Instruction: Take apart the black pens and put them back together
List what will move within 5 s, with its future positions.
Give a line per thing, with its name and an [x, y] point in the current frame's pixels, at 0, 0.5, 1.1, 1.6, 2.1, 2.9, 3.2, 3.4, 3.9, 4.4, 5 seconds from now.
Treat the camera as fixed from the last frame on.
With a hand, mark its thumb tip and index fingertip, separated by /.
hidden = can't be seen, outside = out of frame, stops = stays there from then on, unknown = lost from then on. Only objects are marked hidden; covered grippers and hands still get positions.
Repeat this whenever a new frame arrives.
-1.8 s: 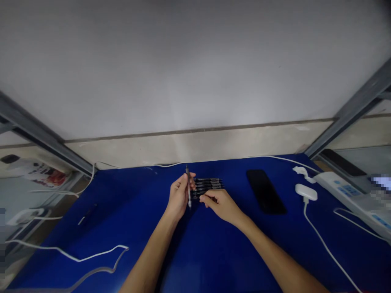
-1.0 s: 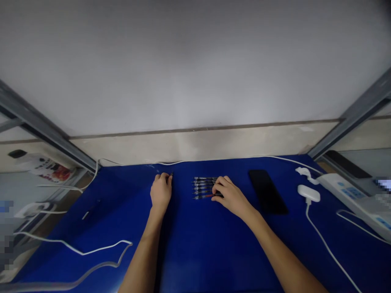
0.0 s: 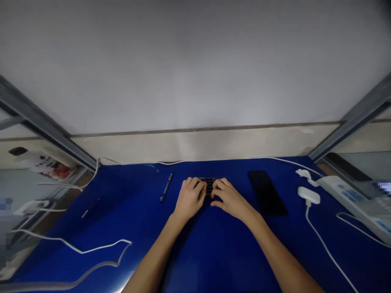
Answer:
black gel pen with red refill: [208, 195] [211, 196] [209, 189] [210, 188] [210, 186] [213, 185] [212, 187] [212, 187] [213, 187] [212, 185] [206, 184]
left hand: [205, 187]/[206, 187] [212, 199]/[211, 195] [209, 191]/[209, 189] [208, 190]/[208, 191] [207, 189]/[208, 191] [207, 188]/[207, 192] [211, 192]/[211, 189] [210, 190]/[213, 185] [209, 190]/[210, 187] [208, 188]/[209, 188] [202, 183]/[201, 191]
right hand: [212, 204]/[213, 200] [215, 200]/[215, 198] [214, 191]/[209, 189] [213, 190]/[206, 190] [216, 189]/[205, 186] [213, 190]/[210, 183] [216, 184]/[212, 178] [215, 185]/[212, 180] [216, 184]/[211, 180] [216, 185]/[212, 179] [231, 171]/[226, 172]

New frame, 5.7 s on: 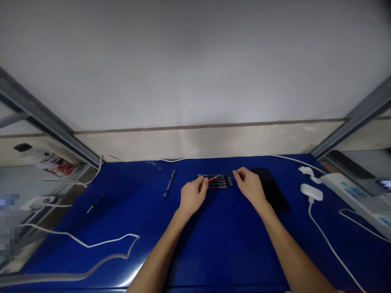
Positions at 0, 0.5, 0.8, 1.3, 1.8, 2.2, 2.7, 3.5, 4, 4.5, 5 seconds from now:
left hand: [207, 179]/[205, 189] [213, 184]/[209, 191] [207, 180]/[204, 189] [202, 177]/[199, 188] unknown
right hand: [234, 172]/[235, 177] [221, 177]/[222, 190] [221, 180]/[221, 183] [225, 175]/[227, 188] [224, 176]/[225, 186] [223, 178]/[223, 184] [222, 178]/[221, 180] [224, 177]/[222, 183] [223, 178]/[221, 182] [225, 175]/[226, 186] [224, 177]/[222, 176]

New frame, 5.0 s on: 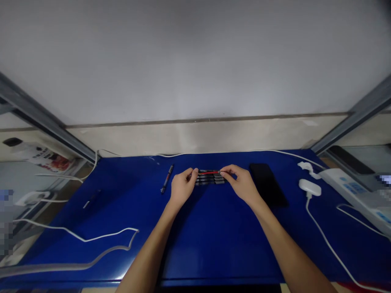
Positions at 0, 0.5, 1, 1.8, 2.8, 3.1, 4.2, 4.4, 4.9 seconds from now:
left hand: [197, 170]/[191, 182] [197, 170]/[192, 182] [198, 170]/[191, 182] [198, 171]/[192, 182] [206, 178]/[204, 187] [202, 174]/[199, 184] stops
right hand: [222, 172]/[220, 172] [222, 172]/[221, 177] [222, 170]/[225, 180] [221, 172]/[220, 177] [212, 177]/[213, 185] [229, 169]/[231, 173] [225, 172]/[221, 172] [226, 170]/[223, 168] [221, 172]/[219, 170]

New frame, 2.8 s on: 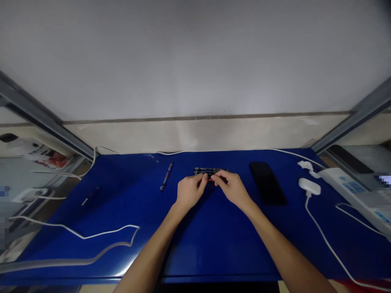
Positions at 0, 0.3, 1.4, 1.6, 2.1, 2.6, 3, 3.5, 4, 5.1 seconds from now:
left hand: [206, 176]/[204, 185] [202, 172]/[199, 183] [201, 172]/[198, 181] [201, 172]/[199, 181] [203, 173]/[200, 181] [213, 183]/[214, 178] [210, 180]/[209, 180] [214, 184]/[214, 179] [212, 181]/[211, 184] [210, 180]/[209, 179]
right hand: [213, 176]/[213, 183] [229, 167]/[232, 171] [226, 170]/[222, 171] [227, 168]/[224, 167] [222, 170]/[219, 169] [215, 175]/[213, 170] [214, 177]/[215, 177] [216, 174]/[220, 183] [214, 177]/[217, 182] [218, 173]/[218, 173]

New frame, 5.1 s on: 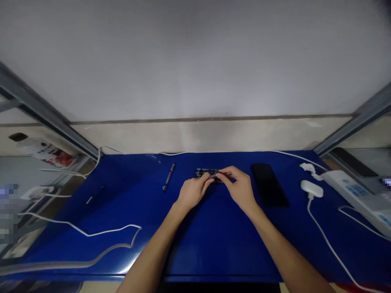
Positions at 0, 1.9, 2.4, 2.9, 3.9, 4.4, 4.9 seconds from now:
black gel pen with red refill: [214, 176] [221, 184] [224, 186] [219, 185] [226, 176] [233, 181] [235, 184]
left hand: [212, 181]/[210, 179] [221, 189]/[217, 186] [224, 192]/[220, 187] [217, 185]/[217, 179] [219, 181]/[222, 180] [229, 190]/[231, 196] [229, 191]/[230, 198]

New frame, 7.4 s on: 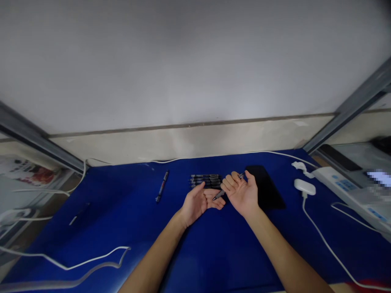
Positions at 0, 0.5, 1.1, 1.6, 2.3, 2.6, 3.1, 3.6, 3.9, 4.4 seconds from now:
left hand: [205, 182]/[224, 196] [208, 187]/[223, 195] [208, 191]/[224, 197] stops

